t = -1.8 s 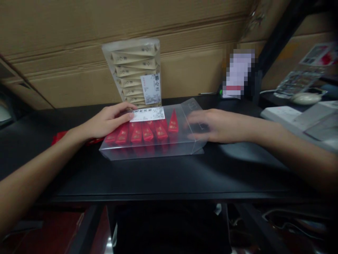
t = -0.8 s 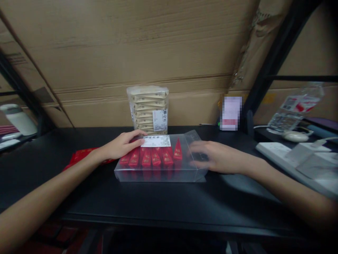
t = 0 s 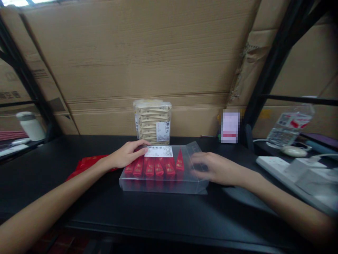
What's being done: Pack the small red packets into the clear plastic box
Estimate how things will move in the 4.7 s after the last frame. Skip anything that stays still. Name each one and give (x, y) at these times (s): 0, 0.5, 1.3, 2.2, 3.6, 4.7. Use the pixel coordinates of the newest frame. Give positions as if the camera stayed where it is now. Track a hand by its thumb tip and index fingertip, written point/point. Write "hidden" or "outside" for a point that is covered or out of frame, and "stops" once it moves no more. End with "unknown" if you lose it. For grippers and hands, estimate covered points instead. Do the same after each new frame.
red packet: hidden hidden (79, 177) hidden (144, 125) (168, 155)
left hand: (148, 149)/(152, 147) (147, 148)/(151, 146) (107, 162)/(113, 153) unknown
right hand: (193, 175)/(192, 173) (188, 171)/(183, 169) (187, 171)/(182, 170) (187, 171)/(181, 167) (203, 145)/(207, 154) (185, 164)/(180, 163)

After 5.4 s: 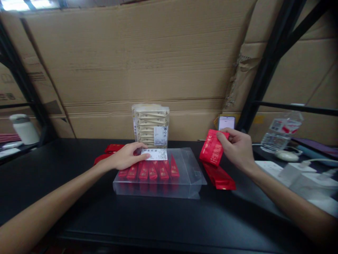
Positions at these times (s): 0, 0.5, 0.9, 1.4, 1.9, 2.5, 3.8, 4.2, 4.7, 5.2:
red packet: (212, 147) (188, 154) (185, 162) (177, 164) stops
red packet: (115, 149) (115, 149) (115, 149) (115, 149) (115, 132) (163, 165) (213, 148) (193, 158) (195, 168) (196, 177)
left hand: (150, 156)/(149, 150) (148, 153)/(149, 151) (148, 153)/(149, 151) (123, 144)/(121, 140) (118, 137)/(116, 131) (155, 167)/(161, 159) (150, 157)/(153, 151) stops
right hand: (217, 135)/(215, 139) (196, 149)/(196, 152) (191, 167)/(197, 169) (193, 162)/(187, 163) (201, 150)/(195, 150) (186, 174)/(176, 153) (216, 134)/(218, 139) (197, 147)/(196, 149) (194, 157)/(192, 154) (190, 163)/(187, 159)

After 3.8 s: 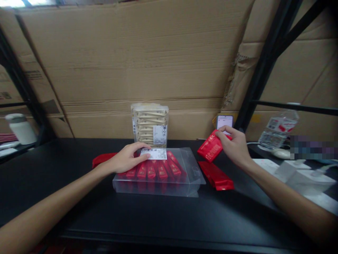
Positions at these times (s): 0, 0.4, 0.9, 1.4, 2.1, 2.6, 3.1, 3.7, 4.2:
red packet: (211, 147) (192, 156) (194, 166) (195, 175) (194, 180) stops
right hand: (215, 133)/(216, 138) (196, 146)/(195, 147) (193, 156)/(190, 152) (189, 162)/(186, 158) (185, 166)/(185, 165) (192, 169)/(182, 171) (195, 168)/(177, 161) (193, 169)/(179, 165) (192, 170)/(181, 167)

